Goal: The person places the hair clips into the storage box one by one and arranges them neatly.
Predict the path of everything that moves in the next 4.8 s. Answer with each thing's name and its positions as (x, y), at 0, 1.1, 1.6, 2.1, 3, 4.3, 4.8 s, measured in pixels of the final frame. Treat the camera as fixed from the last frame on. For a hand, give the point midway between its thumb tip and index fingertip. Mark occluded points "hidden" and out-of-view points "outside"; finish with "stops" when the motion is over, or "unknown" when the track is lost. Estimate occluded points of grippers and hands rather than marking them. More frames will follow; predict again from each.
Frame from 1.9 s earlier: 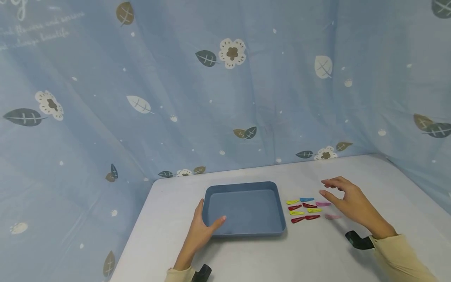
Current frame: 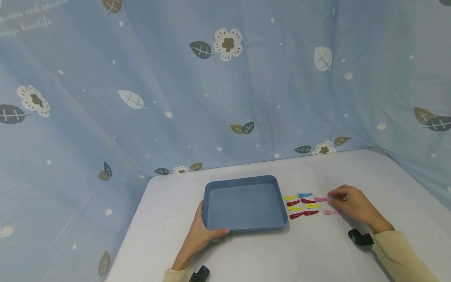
pink hair clip: (321, 200) (321, 199) (321, 199) (320, 199) (317, 196) (284, 190) (268, 182)
right hand: (330, 202) (329, 203) (330, 204) (330, 203) (325, 199) (292, 192) (275, 185)

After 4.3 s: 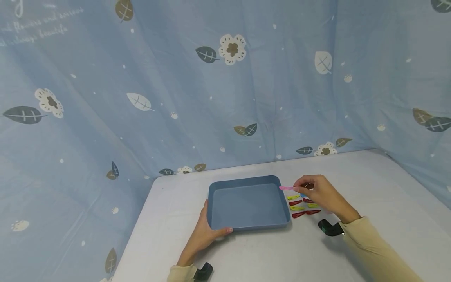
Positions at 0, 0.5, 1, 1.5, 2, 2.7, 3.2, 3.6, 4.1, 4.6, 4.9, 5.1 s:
pink hair clip: (286, 188) (270, 180) (257, 176) (244, 175) (230, 181) (223, 188) (221, 192) (222, 195) stops
right hand: (294, 191) (277, 184) (263, 177) (249, 177) (235, 183) (228, 190) (226, 194) (226, 196) stops

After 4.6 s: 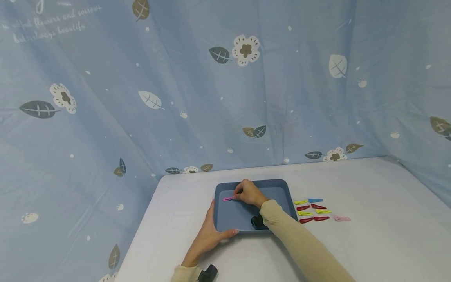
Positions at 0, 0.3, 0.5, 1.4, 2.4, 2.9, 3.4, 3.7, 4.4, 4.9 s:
right hand: (232, 200) (232, 200) (232, 200) (233, 190) (268, 179) (299, 179) (319, 187) (324, 192) (329, 206) (331, 213)

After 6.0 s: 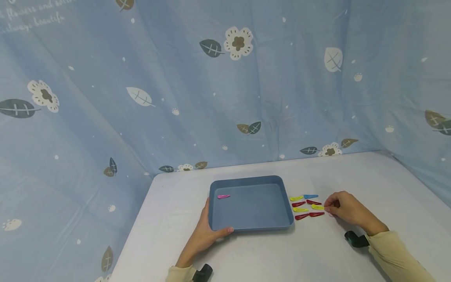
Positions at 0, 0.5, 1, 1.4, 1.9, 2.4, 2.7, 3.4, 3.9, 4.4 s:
yellow hair clip: (319, 207) (318, 206) (316, 204) (315, 201) (312, 199) (303, 195) (294, 193) (270, 187) (255, 184) (246, 187)
right hand: (327, 211) (326, 210) (325, 208) (325, 205) (320, 200) (310, 197) (301, 195) (278, 189) (268, 187) (254, 191)

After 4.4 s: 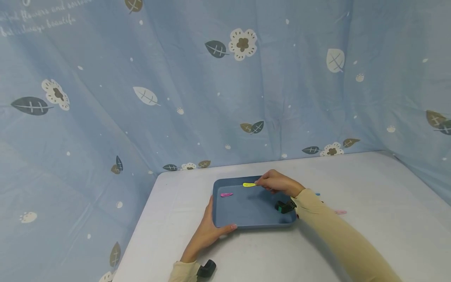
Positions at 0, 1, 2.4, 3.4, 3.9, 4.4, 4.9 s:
yellow hair clip: (249, 185) (242, 191) stops
right hand: (257, 189) (248, 193) (248, 193) (257, 176) (285, 173) (307, 182) (318, 188)

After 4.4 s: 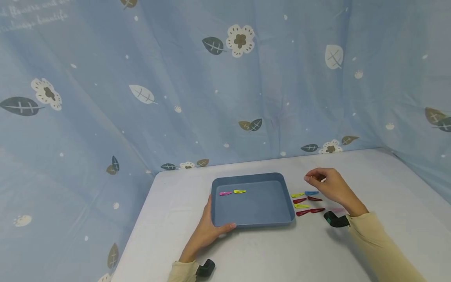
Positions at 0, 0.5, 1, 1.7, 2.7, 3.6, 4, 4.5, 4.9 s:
blue hair clip: (311, 193) (311, 193) (311, 193) (312, 193) (310, 192) (309, 186) (304, 182) (287, 178) (272, 178)
right hand: (306, 180) (317, 187) (320, 193) (320, 195) (319, 196) (319, 190) (311, 185) (295, 179) (279, 179)

